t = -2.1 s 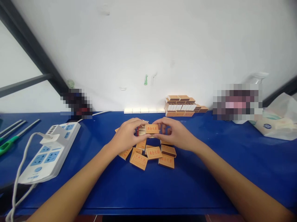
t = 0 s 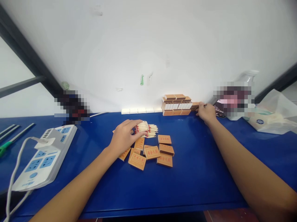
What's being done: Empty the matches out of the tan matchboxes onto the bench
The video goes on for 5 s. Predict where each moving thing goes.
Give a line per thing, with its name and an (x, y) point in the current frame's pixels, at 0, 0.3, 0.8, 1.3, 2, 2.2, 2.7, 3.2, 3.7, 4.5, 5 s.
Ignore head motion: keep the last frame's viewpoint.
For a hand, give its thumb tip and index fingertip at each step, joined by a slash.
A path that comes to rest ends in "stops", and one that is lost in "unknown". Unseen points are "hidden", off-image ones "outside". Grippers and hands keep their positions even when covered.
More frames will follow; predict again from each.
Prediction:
white matchbox tray: (142, 126) (142, 127) (143, 127) (154, 119) (154, 120) (153, 122) (152, 124) (153, 123) (153, 123) (153, 117) (124, 110)
bunch of red-tipped matches: (142, 126) (142, 126) (142, 127) (155, 119) (152, 123) (151, 126) stops
left hand: (146, 133)/(144, 123) (145, 133)/(142, 124) (146, 132)/(144, 123) (156, 124)/(155, 116) (151, 118)/(153, 122) (151, 121)/(153, 123) (152, 124)/(153, 124) (152, 126)/(154, 120) (153, 127)/(154, 119) (154, 121)/(155, 117) (124, 109)/(123, 110)

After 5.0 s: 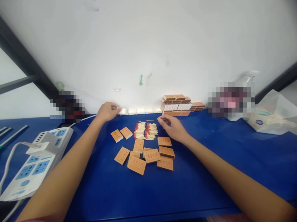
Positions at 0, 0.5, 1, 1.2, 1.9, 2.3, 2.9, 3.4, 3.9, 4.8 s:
white matchbox tray: (123, 111) (116, 114) (114, 113) (113, 114) (114, 113) stops
tan matchbox sleeve: (164, 142) (164, 142) (164, 142) (164, 142) (164, 142) (164, 142) (164, 142) (161, 119) (161, 121) (159, 119)
left hand: (122, 110)/(121, 111) (118, 113)/(114, 114) (118, 117)/(114, 114) (115, 117)/(113, 113) (114, 116)/(114, 114) (116, 116)/(117, 112) (149, 128)/(149, 124) (158, 131)/(165, 116) (157, 128)/(158, 119) (154, 124)/(153, 118)
right hand: (158, 119)/(157, 121) (151, 122)/(149, 124) (152, 123)/(151, 126) (152, 123)/(151, 126) (152, 124)/(151, 126) (154, 122)/(152, 123) (169, 145)/(166, 140) (160, 124)/(160, 116) (158, 116)/(162, 120) (160, 116)/(162, 121)

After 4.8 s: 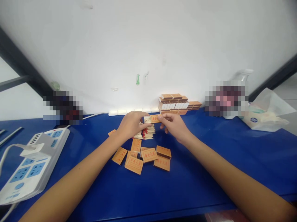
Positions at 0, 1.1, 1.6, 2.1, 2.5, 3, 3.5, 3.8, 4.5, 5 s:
tan matchbox sleeve: (156, 118) hidden (191, 102) stops
white matchbox tray: (148, 120) (143, 117) (144, 117) (145, 117) (144, 116) (148, 121) (148, 120) (149, 121) (156, 123) (156, 124)
bunch of red-tipped matches: (148, 119) (143, 116) (144, 117) (145, 116) (144, 116) (148, 121) (148, 120) (149, 121) (155, 123) (156, 124)
left hand: (152, 124)/(150, 117) (146, 121)/(144, 115) (146, 121)/(145, 115) (147, 122)/(146, 115) (146, 122)/(145, 116) (149, 125)/(149, 119) (149, 123)/(149, 119) (155, 126)/(152, 119) (159, 131)/(157, 119) (158, 130)/(158, 121)

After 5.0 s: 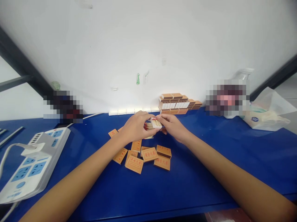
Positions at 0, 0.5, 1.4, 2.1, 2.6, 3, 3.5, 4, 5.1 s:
white matchbox tray: (156, 123) (150, 119) (153, 121) (151, 117) (150, 118) stops
bunch of red-tipped matches: (155, 123) (150, 119) (152, 121) (151, 122) (150, 127) stops
left hand: (158, 129)/(158, 120) (155, 124)/(149, 116) (153, 125)/(151, 118) (148, 119)/(149, 117) (147, 119)/(149, 117) (147, 121)/(149, 122) (147, 120)/(148, 122) (147, 121)/(148, 121) (149, 120)/(151, 121)

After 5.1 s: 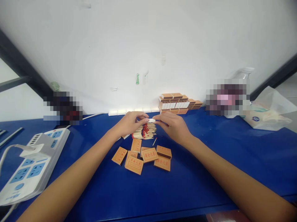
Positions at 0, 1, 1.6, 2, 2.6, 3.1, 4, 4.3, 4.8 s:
white matchbox tray: (151, 120) (149, 117) (149, 115) (147, 114) (146, 112) (142, 115) (152, 143) (151, 138) (158, 126)
single matchstick: (155, 141) (155, 141) (154, 140) (151, 125) (150, 122) hidden hidden hidden hidden
left hand: (148, 120)/(151, 121) (147, 115)/(146, 113) (146, 114)/(146, 112) (145, 113)/(145, 112) (144, 111)/(144, 113) (142, 107)/(136, 120) (145, 111)/(144, 113) (147, 112)/(146, 116) (155, 126)/(149, 131)
right hand: (156, 121)/(152, 121) (156, 125)/(154, 125) (155, 140)/(157, 141) (155, 130)/(148, 127) (154, 123)/(154, 123) (152, 121)/(152, 116) (161, 142)/(146, 140) (154, 144)/(150, 135) (153, 127)/(157, 128)

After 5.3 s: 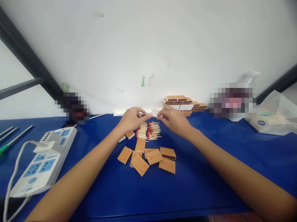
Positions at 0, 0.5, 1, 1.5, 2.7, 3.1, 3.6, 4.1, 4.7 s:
tan matchbox sleeve: (168, 154) (168, 154) (168, 154) (167, 152) (154, 117) (155, 118) (157, 120) (178, 105) (203, 103)
left hand: (151, 117)/(146, 117) (145, 111)/(142, 114) (146, 112)/(143, 114) (153, 116)/(151, 118) (155, 123)/(153, 120) (155, 123)/(153, 121) (158, 126)/(154, 122) (151, 122)/(149, 119) (151, 123)/(149, 121)
right hand: (158, 117)/(157, 119) (157, 110)/(157, 112) (154, 113)/(155, 113) (169, 154)/(167, 146) (163, 116)/(162, 118) (162, 115)/(163, 118) (161, 118)/(164, 124) (182, 105)/(184, 110) (207, 104)/(206, 106)

